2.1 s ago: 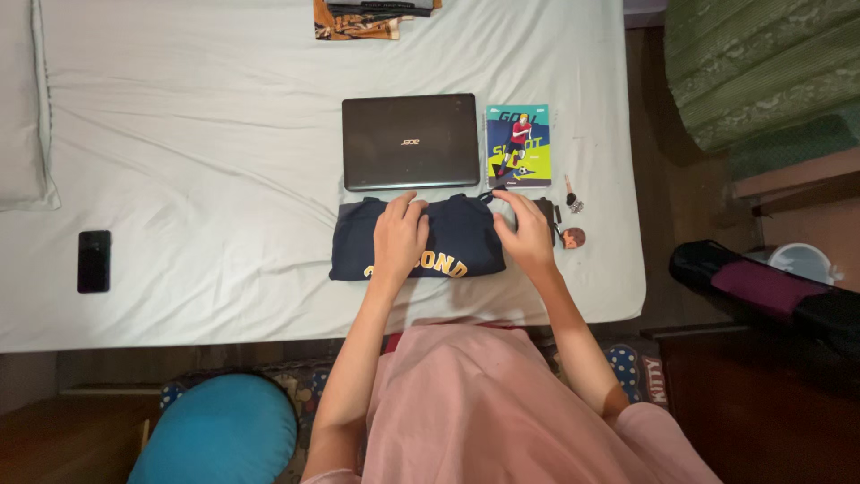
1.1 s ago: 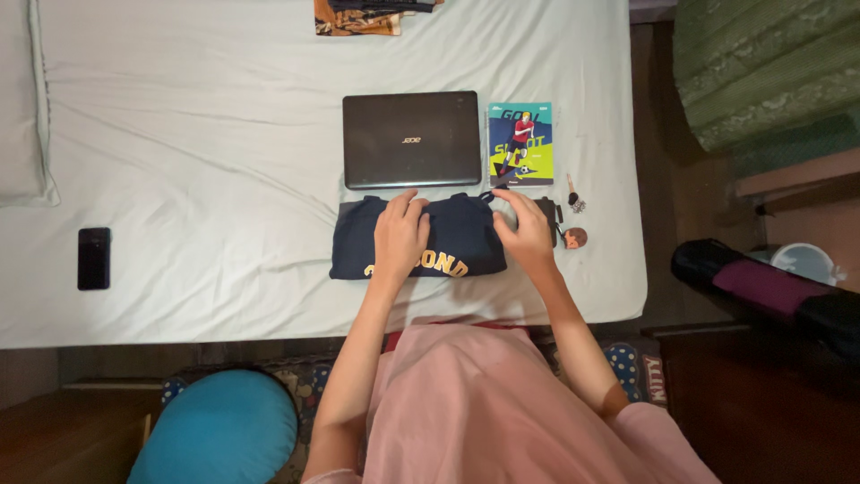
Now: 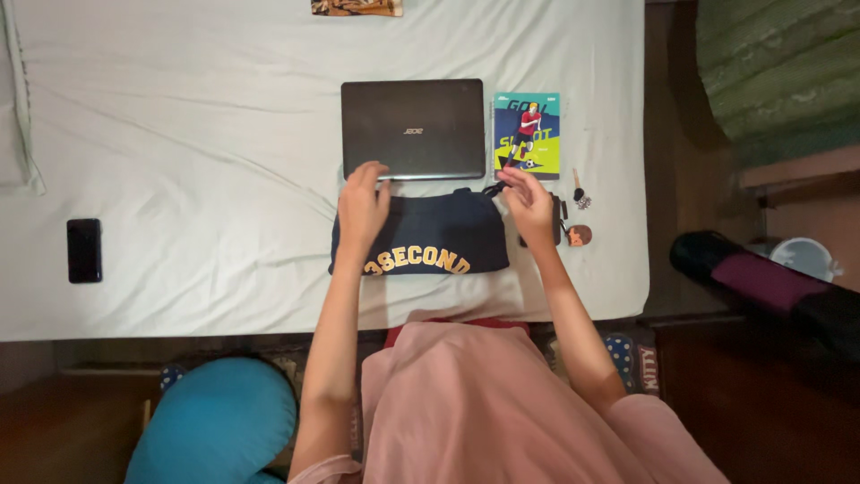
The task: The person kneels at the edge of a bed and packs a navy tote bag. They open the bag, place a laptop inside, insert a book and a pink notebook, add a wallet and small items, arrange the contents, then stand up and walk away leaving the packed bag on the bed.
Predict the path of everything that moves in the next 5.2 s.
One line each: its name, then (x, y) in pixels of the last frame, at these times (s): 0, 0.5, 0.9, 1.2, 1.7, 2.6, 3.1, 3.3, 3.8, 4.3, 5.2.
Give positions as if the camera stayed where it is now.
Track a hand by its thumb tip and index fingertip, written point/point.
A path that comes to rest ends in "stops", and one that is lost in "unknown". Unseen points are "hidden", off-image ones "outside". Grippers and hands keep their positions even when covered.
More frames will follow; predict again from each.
navy tote bag with yellow lettering: (421, 234) (421, 234) (431, 230) (431, 228) (429, 233) (416, 235) (402, 243) (371, 375) (425, 253) (430, 243) (433, 248)
left hand: (386, 182)/(384, 170) (360, 190)/(353, 177) (375, 212)/(350, 193) (382, 219)/(353, 198) (375, 232)/(369, 219) (370, 196)/(367, 191) (335, 146)/(333, 136) (312, 147)/(314, 134) (349, 194)/(355, 185) (386, 183)/(380, 189) (398, 257)/(408, 261)
right hand: (506, 189)/(507, 169) (514, 188)/(513, 174) (495, 193)/(501, 185) (474, 209)/(490, 196) (476, 241)/(486, 221) (479, 215)/(488, 188) (526, 149)/(544, 148) (548, 154)/(557, 139) (512, 202)/(517, 192) (493, 194)/(491, 183) (503, 189)/(505, 181)

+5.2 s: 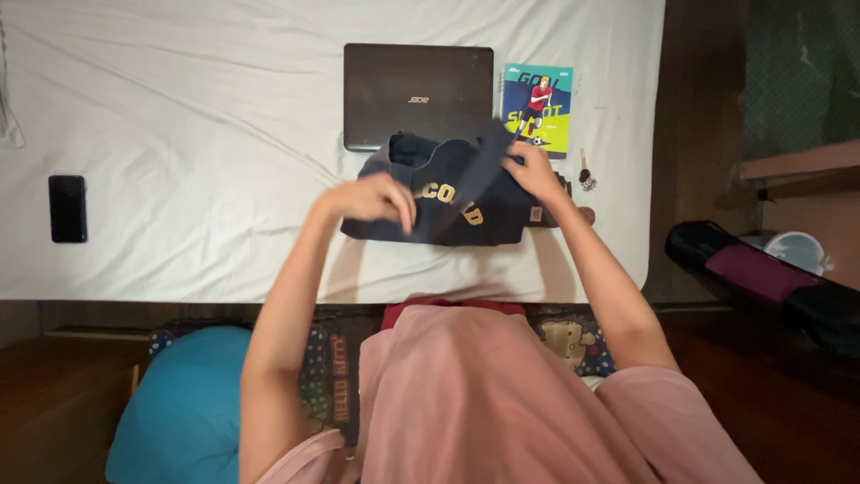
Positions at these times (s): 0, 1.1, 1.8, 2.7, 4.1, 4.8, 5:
black Acer laptop: (418, 98) (418, 98) (418, 98) (418, 98) (404, 54) (406, 37) (405, 37)
left hand: (392, 221)/(402, 226) (366, 169)/(365, 167) (350, 184)/(359, 149) (367, 216)/(358, 192) (376, 120)/(378, 104) (359, 96)/(337, 72) (361, 102)/(334, 81)
right hand: (502, 159)/(504, 151) (501, 200)/(489, 193) (527, 214)/(525, 137) (514, 213)/(503, 182) (484, 114)/(498, 95) (468, 84)/(487, 70) (466, 92)/(481, 83)

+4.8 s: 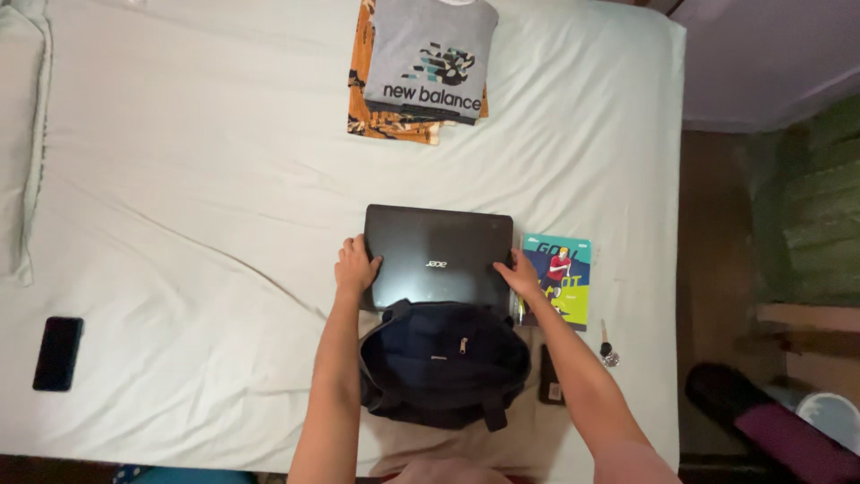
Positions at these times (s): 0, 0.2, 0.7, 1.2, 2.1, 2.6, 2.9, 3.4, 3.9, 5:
black Acer laptop: (437, 261) (436, 257) (435, 258) (435, 266) (438, 283) (441, 322) (442, 351) (445, 372) (449, 377) outside
left hand: (380, 260)/(360, 235) (381, 264)/(357, 241) (382, 253)/(363, 253) (369, 261)/(363, 259) (369, 282)/(362, 259) (366, 300)/(359, 276) (368, 318)/(354, 292) (422, 339)/(427, 310) (462, 339)/(470, 316) (476, 438)/(475, 409)
right hand: (491, 260)/(509, 243) (488, 265)/(503, 252) (489, 267)/(504, 261) (488, 265)/(491, 261) (501, 288)/(513, 258) (513, 311)/(521, 282) (511, 325)/(515, 299) (514, 329)/(517, 303) (517, 343)/(535, 326) (530, 364)/(522, 348)

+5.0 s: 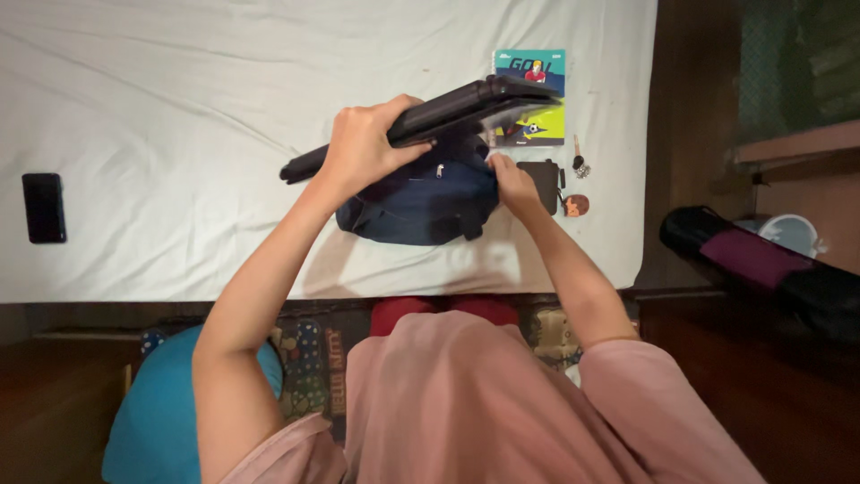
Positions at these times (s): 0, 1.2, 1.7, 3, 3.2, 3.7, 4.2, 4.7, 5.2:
navy tote bag with yellow lettering: (421, 199) (428, 196) (430, 199) (412, 197) (406, 193) (410, 189) (410, 178) (390, 175) (390, 174)
black Acer laptop: (423, 125) (427, 153) (398, 173) (411, 184) (404, 183) (402, 184) (402, 179) stops
left hand: (425, 146)/(420, 113) (415, 174)/(414, 140) (405, 192)/(408, 162) (384, 139)/(383, 135) (322, 157)/(324, 160) (324, 192)/(327, 185) (306, 180)/(311, 181) (292, 151)/(299, 151) (283, 149)/(288, 141)
right hand: (498, 177)/(490, 162) (508, 190)/(507, 168) (519, 196)/(510, 147) (477, 194)/(469, 169) (477, 193)/(469, 169) (470, 192)/(462, 169) (471, 188)/(465, 164) stops

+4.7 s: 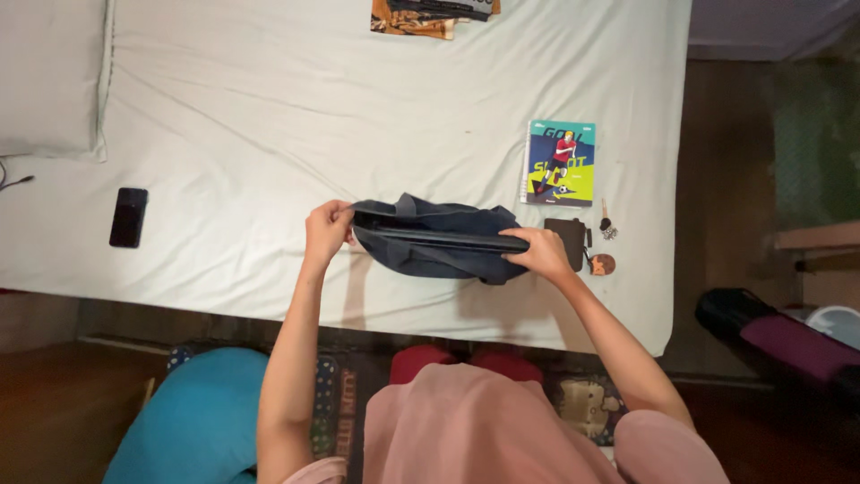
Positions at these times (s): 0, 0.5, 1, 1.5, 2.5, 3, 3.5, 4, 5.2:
navy tote bag with yellow lettering: (435, 241) (435, 239) (441, 247) (450, 248) (447, 248) (445, 247) (446, 249) (445, 255) (435, 248)
left hand: (350, 211)/(355, 210) (342, 208)/(348, 201) (437, 240)/(434, 224) (438, 258)/(450, 234) (426, 255)/(438, 232) (428, 255)/(438, 233) (426, 255)/(439, 232) (433, 257)/(441, 233) (343, 236)/(349, 230)
right hand: (506, 257)/(503, 234) (504, 258)/(500, 234) (504, 259)/(500, 235) (541, 262)/(518, 228) (549, 279)/(509, 248) (529, 276)/(528, 226) (547, 289)/(530, 232) (539, 313)/(496, 271) (498, 266)/(494, 239)

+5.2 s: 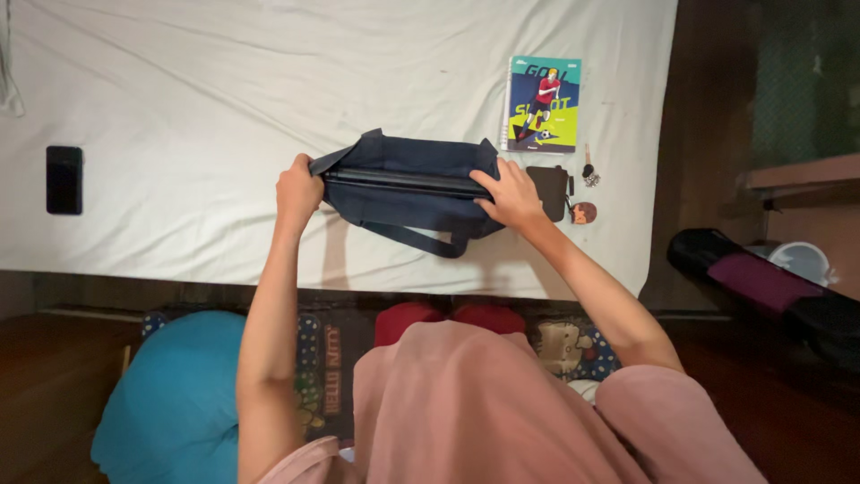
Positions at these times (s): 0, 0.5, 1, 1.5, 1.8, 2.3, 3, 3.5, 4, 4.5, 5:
navy tote bag with yellow lettering: (410, 186) (415, 183) (417, 185) (430, 189) (428, 186) (425, 185) (427, 178) (426, 176) (425, 172) (425, 174) (425, 180)
black Acer laptop: (406, 181) (414, 179) (421, 177) (436, 183) (435, 180) (434, 181) (432, 185) (429, 182) (430, 180) (431, 172) (432, 172)
book with soccer player cover: (544, 104) (544, 104) (544, 104) (544, 104) (544, 104) (544, 104) (552, 89) (546, 90) (551, 84) (570, 75) (580, 49)
left hand: (308, 177)/(314, 169) (315, 176)/(312, 166) (433, 187)/(431, 160) (433, 199)/(429, 169) (428, 199)/(428, 166) (421, 196)/(428, 167) (419, 200)/(425, 171) (416, 197)/(423, 167) (417, 193)/(424, 164) (419, 186)/(425, 156) (422, 184)/(427, 153)
right hand: (478, 202)/(472, 173) (484, 199)/(478, 171) (484, 198)/(476, 167) (540, 191)/(529, 169) (530, 203)/(527, 175) (583, 158)/(589, 143) (564, 126)/(571, 115) (543, 120)/(573, 111) (537, 122)/(558, 119) (559, 114)/(578, 103) (577, 96)/(593, 74)

